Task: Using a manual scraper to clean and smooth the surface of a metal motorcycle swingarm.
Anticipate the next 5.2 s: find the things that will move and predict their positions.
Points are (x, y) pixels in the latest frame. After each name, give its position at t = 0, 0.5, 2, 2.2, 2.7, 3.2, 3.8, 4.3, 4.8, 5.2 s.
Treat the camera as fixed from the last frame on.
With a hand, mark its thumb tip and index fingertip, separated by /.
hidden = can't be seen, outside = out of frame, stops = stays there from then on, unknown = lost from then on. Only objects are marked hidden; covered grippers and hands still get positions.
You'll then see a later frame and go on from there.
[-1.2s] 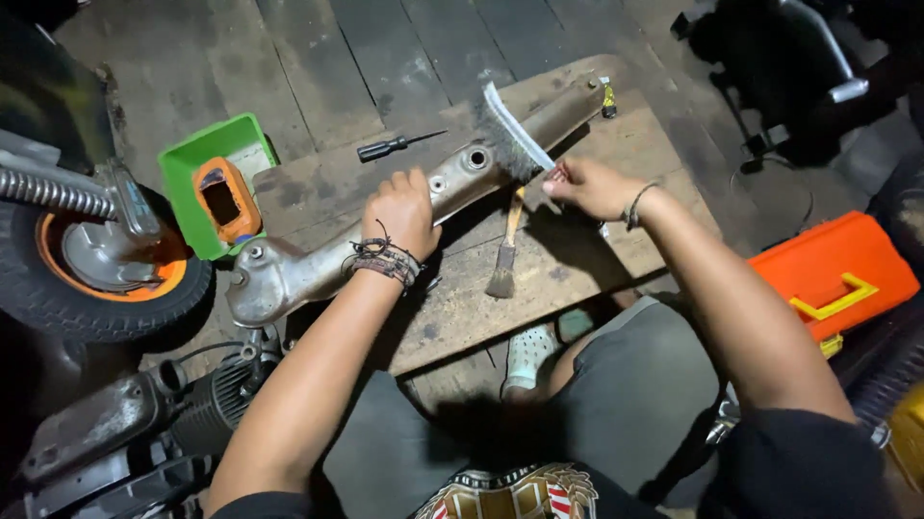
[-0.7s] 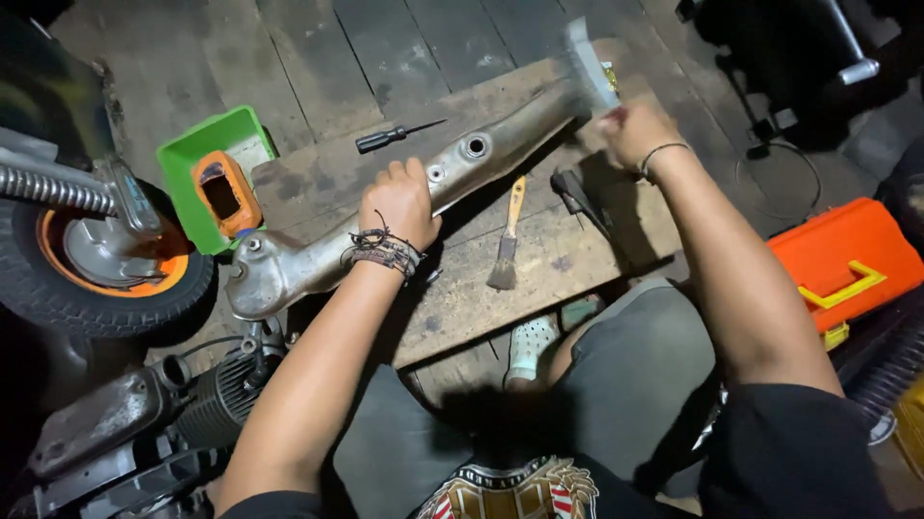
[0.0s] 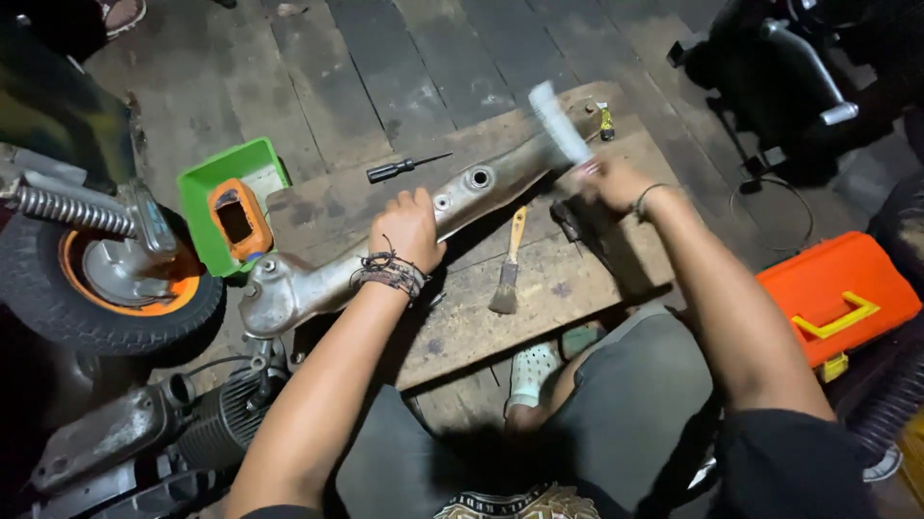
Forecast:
wire brush with white handle: (557, 125) (595, 111) (578, 112) (546, 132) (585, 110) (515, 148) (572, 116) (521, 139) (586, 113) (567, 118)
silver metal swingarm: (424, 221) (423, 224) (426, 222) (423, 222) (425, 220) (426, 220) (426, 218) (413, 203) stops
left hand: (438, 246)/(421, 209) (440, 247)/(422, 210) (438, 247)/(422, 210) (436, 249)/(419, 211) (438, 246)/(421, 209) (443, 246)/(419, 209) (444, 243)/(420, 204) (438, 223)/(409, 184) stops
right hand: (577, 180)/(582, 180) (597, 165)/(604, 167) (573, 172)/(581, 173) (563, 187)/(568, 179) (592, 164)/(597, 166) (546, 187)/(551, 195) (584, 168)/(590, 178) (548, 185)/(553, 189) (593, 158)/(600, 165) (572, 167)/(580, 171)

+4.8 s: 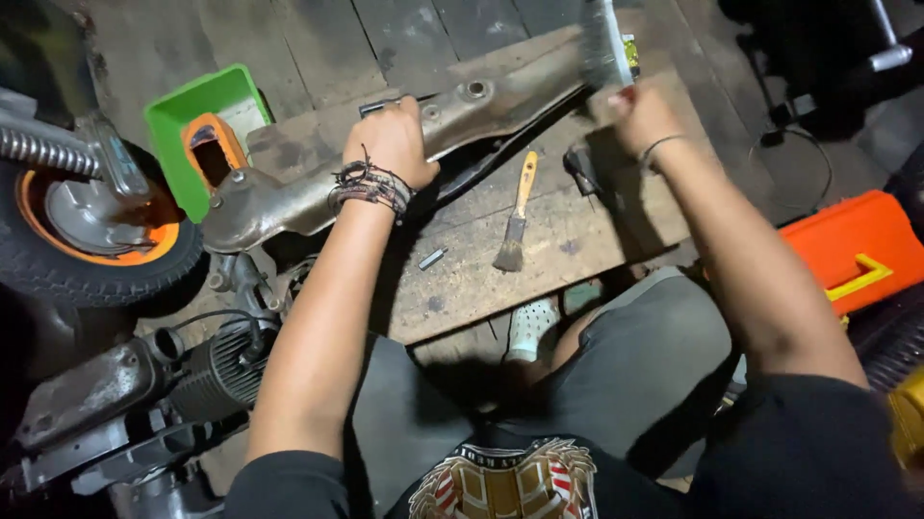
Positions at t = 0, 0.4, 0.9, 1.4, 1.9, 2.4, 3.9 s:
wire brush with white handle: (608, 43) (587, 49) (557, 64) (670, 38) (642, 44) (669, 36) (526, 94)
silver metal swingarm: (411, 144) (412, 146) (417, 154) (430, 167) stops
left hand: (438, 164)/(407, 123) (438, 169)/(406, 122) (443, 177)/(410, 132) (442, 194)/(422, 147) (446, 195)/(421, 149) (445, 195)/(421, 154) (438, 197)/(422, 154)
right hand: (612, 98)/(618, 107) (589, 108)/(596, 113) (580, 124)/(588, 130) (687, 82)/(681, 72) (654, 97)/(675, 110) (674, 81)/(692, 86) (554, 153)/(563, 152)

